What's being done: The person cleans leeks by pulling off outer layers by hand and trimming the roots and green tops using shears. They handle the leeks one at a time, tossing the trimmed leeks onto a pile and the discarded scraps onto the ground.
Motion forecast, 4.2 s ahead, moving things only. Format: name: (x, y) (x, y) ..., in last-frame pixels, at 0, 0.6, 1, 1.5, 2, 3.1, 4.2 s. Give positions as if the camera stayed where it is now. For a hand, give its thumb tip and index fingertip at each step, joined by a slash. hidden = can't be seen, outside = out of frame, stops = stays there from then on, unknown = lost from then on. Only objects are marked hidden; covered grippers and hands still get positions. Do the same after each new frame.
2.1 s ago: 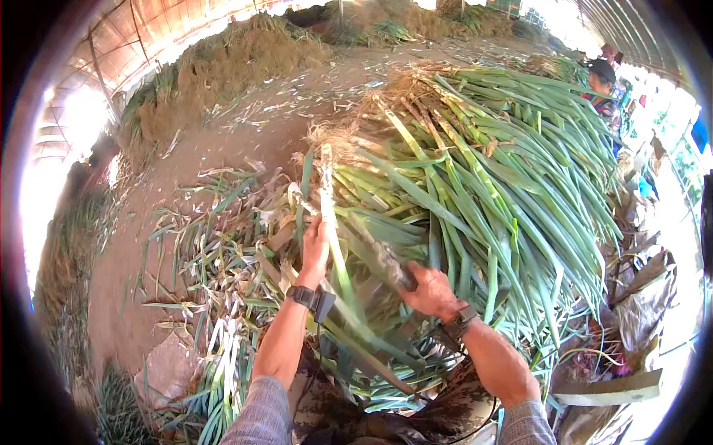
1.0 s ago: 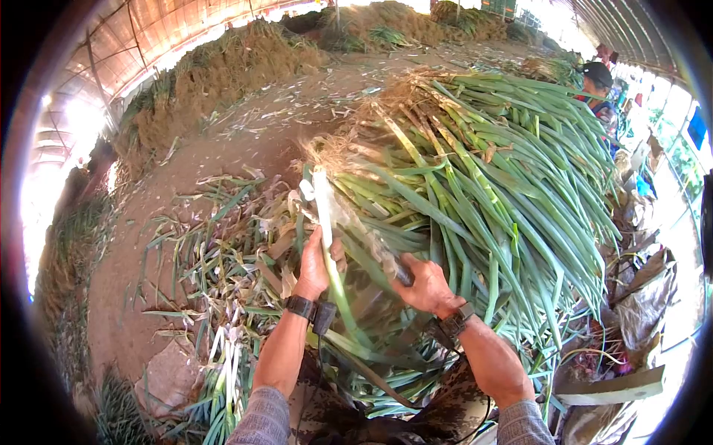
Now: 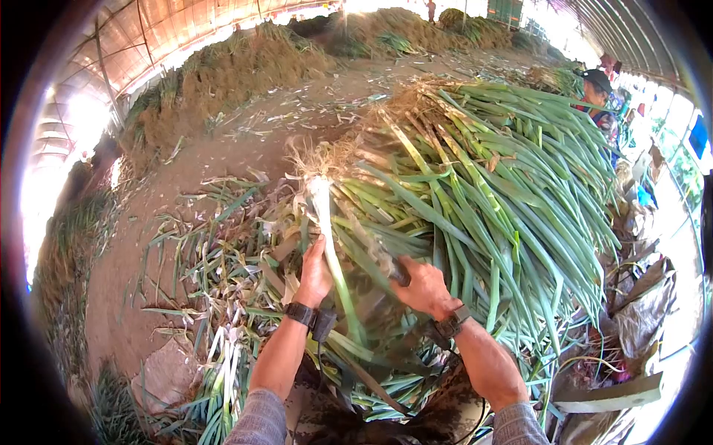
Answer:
dark-handled metal trimming tool: (385, 263) (383, 267) (382, 263) (386, 270) (397, 285) (410, 287) (416, 274)
leek with white stalk and green leaves: (338, 276) (340, 279) (336, 284) (328, 295) (246, 261) hidden hidden
slender leek with green leaves: hidden hidden hidden hidden hidden (355, 229) (207, 207)
left hand: (320, 234)/(328, 236) (330, 244)/(328, 244) (320, 243)/(330, 248) (307, 240)/(327, 258) (188, 193)/(213, 202) (341, 216)/(331, 219) (198, 194)/(210, 193)
right hand: (394, 279)/(399, 258) (389, 280)/(392, 258) (388, 278)/(393, 259) (393, 285)/(397, 263) (410, 304)/(413, 283) (417, 306)/(423, 287) (423, 301)/(429, 282)

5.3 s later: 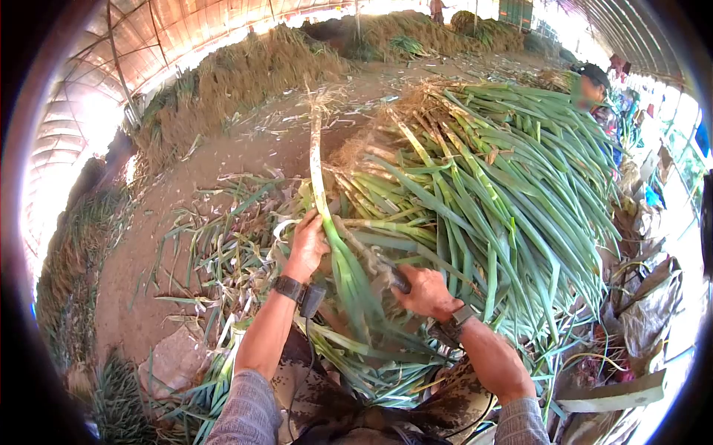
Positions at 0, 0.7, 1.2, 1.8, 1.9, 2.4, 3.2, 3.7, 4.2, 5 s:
dark-handled metal trimming tool: (385, 270) (400, 272) (393, 294) (385, 273) (383, 273) (395, 269) (397, 284) (395, 280) (393, 288) (399, 279)
slender leek with green leaves: (329, 226) (233, 178) (336, 269) (355, 275) (357, 271) (375, 283) (381, 301) (378, 303) (362, 303) (267, 263)
left hand: (319, 213)/(325, 208) (222, 145)/(236, 152) (329, 245)/(335, 246) (330, 232)/(335, 232) (337, 236)/(342, 236) (366, 263)/(369, 258) (375, 283)/(376, 281) (371, 285)/(374, 285) (349, 280)/(357, 281) (231, 215)/(257, 228)
right hand: (397, 288)/(398, 270) (404, 290)/(407, 272) (405, 308)/(410, 292) (393, 292)/(397, 276) (392, 287)/(396, 271) (400, 285)/(403, 267) (405, 298)/(408, 281) (401, 291)/(405, 276) (401, 296)/(405, 280) (408, 293)/(412, 273)

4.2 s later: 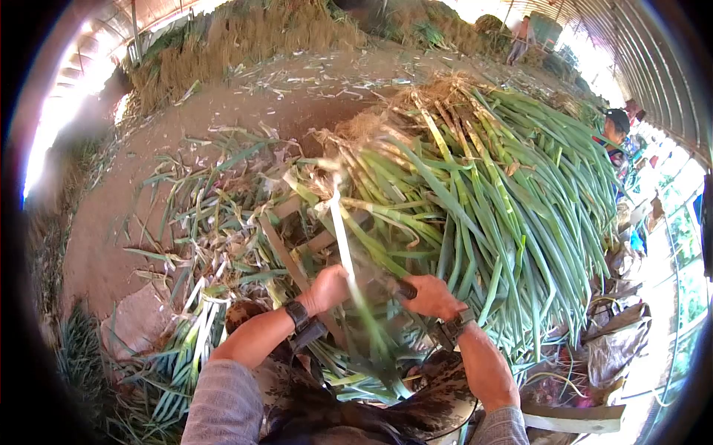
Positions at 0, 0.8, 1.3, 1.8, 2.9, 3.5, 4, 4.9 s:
dark-handled metal trimming tool: (392, 284) (399, 274) (401, 275) (400, 274) (411, 298) (388, 278) (408, 289) (398, 283)
slender leek with green leaves: (355, 294) (261, 238) (119, 260) hidden hidden hidden hidden hidden
leek with white stalk and green leaves: hidden (361, 235) (361, 235) (361, 235) (346, 248) (347, 255) (349, 256) (357, 264)
left hand: (345, 267)/(353, 268) (228, 175)/(256, 195) (118, 195)/(112, 205) (324, 210)/(319, 210) (348, 233)/(346, 241) (342, 243)/(354, 247) (344, 248)/(351, 251) (355, 255)/(347, 255)
right hand: (401, 293)/(405, 277) (407, 291)/(412, 270) (412, 292)/(418, 270) (410, 285)/(415, 270) (421, 314)/(425, 294) (395, 291)/(399, 273) (417, 304)/(416, 289) (407, 295)/(408, 282)

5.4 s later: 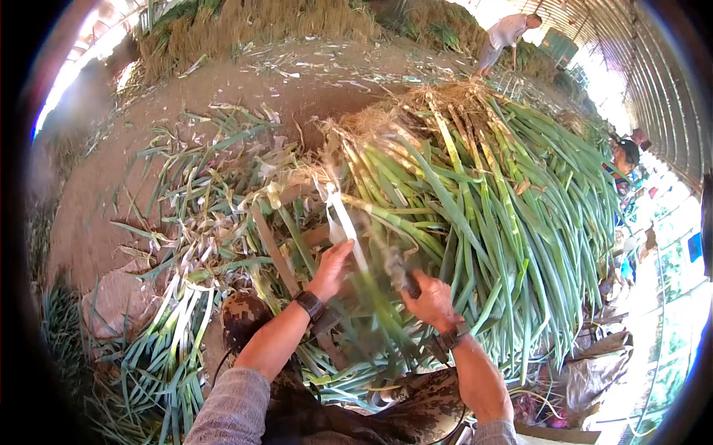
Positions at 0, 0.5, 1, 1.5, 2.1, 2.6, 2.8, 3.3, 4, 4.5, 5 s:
dark-handled metal trimming tool: (399, 273) (390, 276) (394, 274) (403, 293) (419, 266) (413, 280) (417, 284) (434, 286) (388, 308) (394, 301) (401, 307)
leek with white stalk and green leaves: (363, 270) (366, 281) (355, 289) (194, 188) (158, 307) hidden hidden hidden hidden hidden hidden
thick leek with bushy roots: (390, 218) (390, 218) (390, 218) (390, 218) (390, 218) (390, 218) (391, 215) (366, 191) (336, 245) (344, 241) (355, 242)
left hand: (350, 239)/(355, 241) (349, 249)/(361, 249) (341, 249)/(353, 254) (169, 131)/(152, 115) (151, 223)/(149, 230) (359, 200)/(357, 202) (366, 196)/(370, 201) (317, 159)/(317, 165) (330, 219)/(330, 220) (332, 216)/(339, 223) (343, 221)/(351, 229)
right hand: (403, 290)/(408, 271) (398, 290)/(404, 268) (396, 298)/(401, 274) (414, 314)/(412, 295) (424, 284)/(430, 273) (419, 303)/(424, 286) (424, 304)/(427, 287) (434, 305)/(443, 283) (398, 327)/(404, 308) (400, 320)/(407, 305) (406, 323)/(411, 310)

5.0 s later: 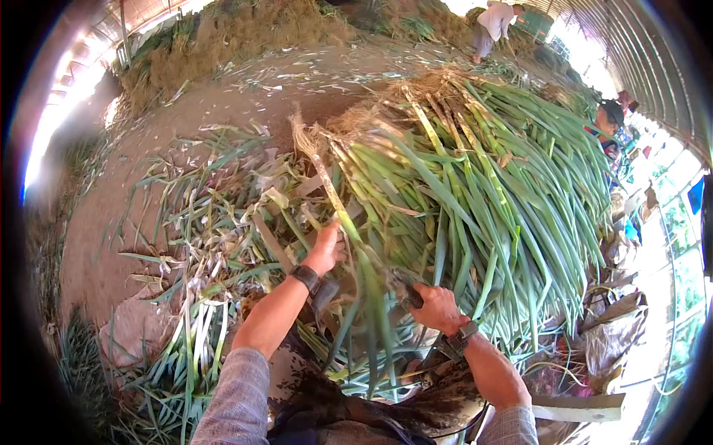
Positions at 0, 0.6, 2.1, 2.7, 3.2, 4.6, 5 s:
dark-handled metal trimming tool: (403, 288) (399, 274) (402, 272) (402, 257) (391, 255) (395, 246) (416, 257)
thick leek with bushy roots: (351, 231) (362, 248) (366, 236) (365, 242) (349, 261) (346, 274) (241, 211)
left hand: (339, 216)/(348, 223) (357, 244)/(362, 250) (347, 214)/(363, 215) (346, 207)/(351, 203) (331, 201)/(347, 215) (338, 211)/(347, 237) (194, 136)/(215, 151)
right hand: (411, 302)/(413, 290) (409, 288)/(411, 278) (414, 292)/(416, 275) (407, 277)/(413, 257) (401, 271)/(405, 250) (402, 264)/(406, 247) (421, 275)/(425, 260)

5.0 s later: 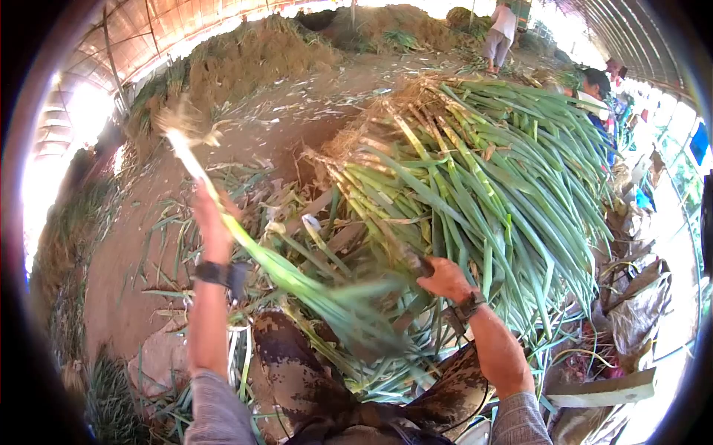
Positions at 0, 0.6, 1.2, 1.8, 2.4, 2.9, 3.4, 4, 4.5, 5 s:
dark-handled metal trimming tool: (413, 260) (416, 273) (498, 204) (497, 203) (647, 278) (650, 254) (660, 224) (468, 281) (459, 300) (471, 309)
thick leek with bushy roots: (239, 234) (142, 341) hidden hidden hidden hidden hidden hidden hidden hidden
bunch of unpeeled leeks: hidden hidden (429, 166) (437, 163) (448, 191) (440, 199) (435, 205) (398, 256) (395, 259) (408, 273)
left hand: (196, 177)/(216, 188) (129, 279)/(125, 273) (363, 165)/(363, 164) (466, 144)/(458, 134) (455, 163)/(440, 162) (446, 170)/(439, 164) (447, 180)/(429, 188) (387, 265)/(383, 250) (385, 259)/(387, 259) (402, 251)/(402, 248)
right hand: (420, 277)/(423, 262) (420, 292)/(422, 276) (492, 227)/(501, 218) (499, 221)/(504, 211) (628, 292)/(632, 294) (634, 268)/(641, 264) (662, 256)/(667, 224) (482, 290)/(489, 278) (469, 308)/(470, 293) (477, 318)/(481, 302)

